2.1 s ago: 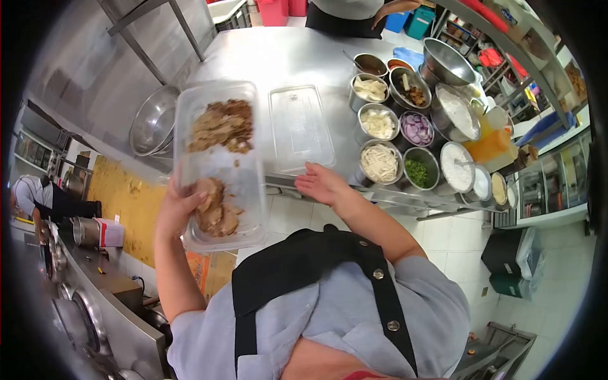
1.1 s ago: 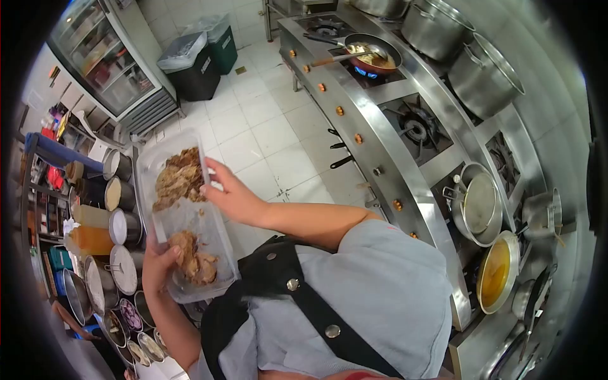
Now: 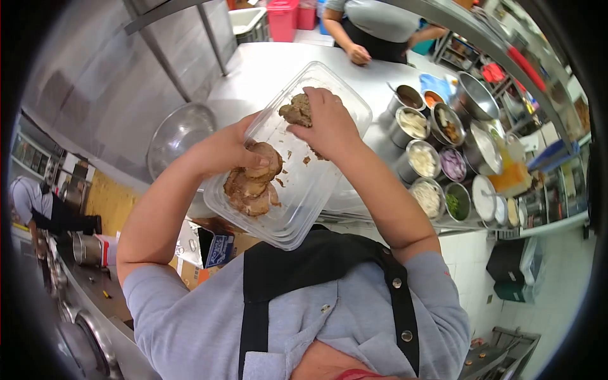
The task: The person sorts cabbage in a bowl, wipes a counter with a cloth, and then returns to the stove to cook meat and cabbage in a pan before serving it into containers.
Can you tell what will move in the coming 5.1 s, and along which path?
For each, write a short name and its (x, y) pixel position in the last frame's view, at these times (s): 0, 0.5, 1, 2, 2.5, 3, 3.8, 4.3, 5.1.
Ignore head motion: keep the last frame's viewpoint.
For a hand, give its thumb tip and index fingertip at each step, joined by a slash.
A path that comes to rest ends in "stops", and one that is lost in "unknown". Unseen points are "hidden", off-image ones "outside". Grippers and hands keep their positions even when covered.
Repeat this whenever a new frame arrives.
clear rectangular plastic container: (288, 157) (221, 139) (221, 141) (329, 150) outside outside (513, 379) hidden hidden
bunch of shredded cooked meat: (300, 112) (251, 100) (247, 104) (420, 115) hidden hidden outside hidden hidden
pile of round meat slices: (254, 179) (202, 167) (204, 167) (232, 153) outside outside (515, 370) (514, 378) hidden
left hand: (266, 165)/(272, 118) (207, 150)/(207, 112) (208, 150)/(204, 116) (233, 135)/(307, 74) unknown
right hand: (293, 130)/(306, 91) (236, 78)/(234, 90) (236, 95)/(232, 92) (416, 96)/(408, 51) unknown

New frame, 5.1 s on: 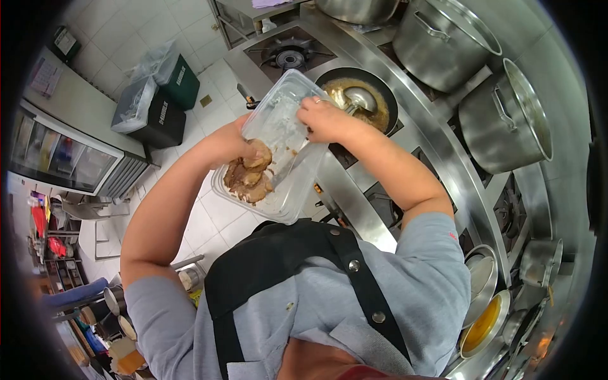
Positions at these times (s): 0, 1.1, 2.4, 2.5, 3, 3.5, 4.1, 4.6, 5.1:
clear rectangular plastic container: (275, 147) (284, 144) (277, 142) (276, 141) (263, 133) (223, 127) (238, 317) outside outside
clear plastic lid: hidden hidden hidden hidden hidden hidden hidden (211, 353) (170, 376)
pile of round meat slices: (250, 171) (251, 163) (250, 165) (250, 164) (247, 166) (242, 158) (272, 294) outside outside
left hand: (261, 157)/(265, 118) (263, 151)/(270, 111) (262, 150)/(264, 112) (262, 146)/(264, 113) (227, 120)/(234, 121) (192, 139)/(186, 148) (287, 346)/(279, 356) outside outside
right hand: (313, 139)/(306, 123) (354, 129)/(356, 123) (350, 113)/(344, 110) (324, 122)/(318, 116) (260, 148)/(247, 131) (291, 67)/(282, 66) (248, 204)/(245, 219) (244, 321)/(244, 333) (190, 353)/(178, 360)

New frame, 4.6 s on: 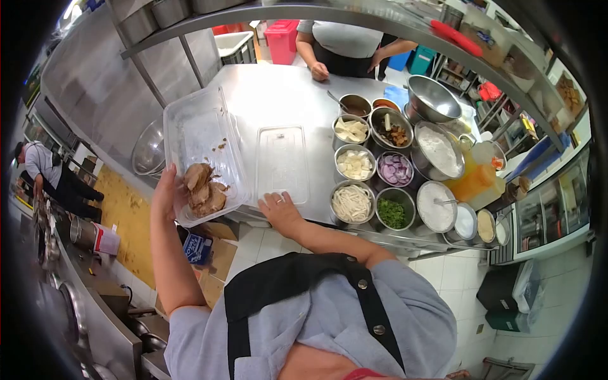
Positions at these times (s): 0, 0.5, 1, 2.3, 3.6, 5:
clear rectangular plastic container: (204, 157) (229, 105) (284, 132) (303, 128) hidden hidden
clear plastic lid: (282, 165) (295, 119) (302, 118) (308, 126) hidden hidden
pile of round meat slices: (204, 189) (222, 133) (279, 148) (291, 134) hidden hidden
left hand: (172, 164)/(178, 162) (201, 107)/(208, 108) (268, 124)/(271, 126) (278, 130)/(280, 130) (550, 304)/(552, 309) unknown
right hand: (271, 212)/(265, 204) (285, 157)/(288, 144) (275, 146)/(272, 133) (258, 174)/(255, 166) (529, 358)/(527, 357) unknown

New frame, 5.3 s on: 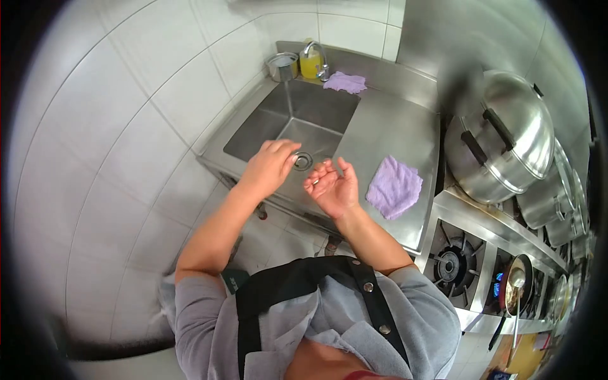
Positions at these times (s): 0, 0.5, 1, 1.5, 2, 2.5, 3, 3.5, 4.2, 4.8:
purple cloth: (394, 187) (394, 187) (394, 187) (394, 187) (394, 187) (394, 187) (394, 187) (406, 159) (361, 205) (376, 107)
chrome faucet handle: (322, 74) (315, 64) (320, 76) (320, 76) (320, 76) (320, 76) (320, 73) stops
left hand: (293, 159)/(297, 145) (313, 78)/(317, 64) (306, 76)/(306, 75) (306, 106)/(307, 110) (309, 109)/(312, 113) (310, 95)/(314, 100) (318, 75)/(324, 70) (318, 140)/(324, 132) (354, 201)/(371, 192) (275, 143)/(283, 136)
right hand: (340, 159)/(331, 167) (315, 132)/(305, 135) (312, 97)/(305, 102) (310, 102)/(313, 104) (294, 98)/(297, 103) (287, 112)/(290, 112) (283, 158)/(283, 152) (390, 142)/(409, 145) (332, 206)/(354, 195) (366, 104)/(374, 96)

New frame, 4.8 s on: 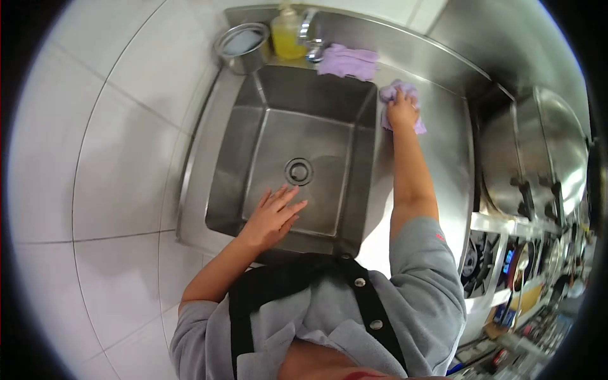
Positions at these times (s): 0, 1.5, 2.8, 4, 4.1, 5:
purple cloth: (402, 106) (442, 262) (451, 242) stops
left hand: (294, 218)/(303, 205) (424, 322)/(436, 322) (469, 334)/(478, 324) (504, 308)/(500, 316) (504, 306)/(501, 314) (507, 304)/(504, 306)
right hand: (389, 103)/(397, 89) (431, 279)/(438, 262) (438, 374)/(439, 371) (511, 318)/(519, 311) (513, 315)/(519, 308) (524, 313)/(523, 308)

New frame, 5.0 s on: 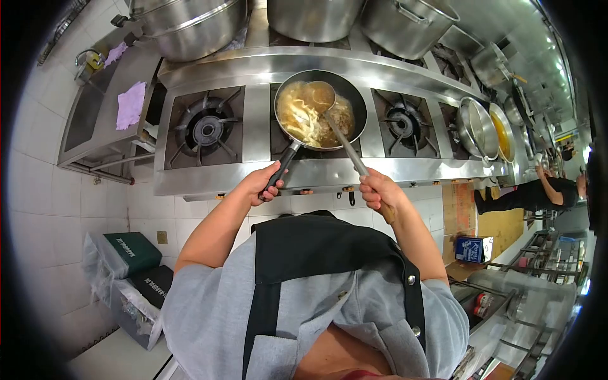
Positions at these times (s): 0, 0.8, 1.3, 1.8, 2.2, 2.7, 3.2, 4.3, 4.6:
long metal ladle with wooden handle: (349, 149) (369, 146) (362, 159) (354, 138) (361, 157) (359, 157) (357, 160) (370, 153) (365, 163)
right hand: (363, 178)/(358, 171) (378, 206)/(389, 182) (364, 207)/(368, 191) (364, 189)/(373, 164) (364, 200)/(367, 183) (364, 208)/(368, 187) (373, 223)/(380, 197) (378, 199)/(386, 176) (376, 204)/(372, 188)

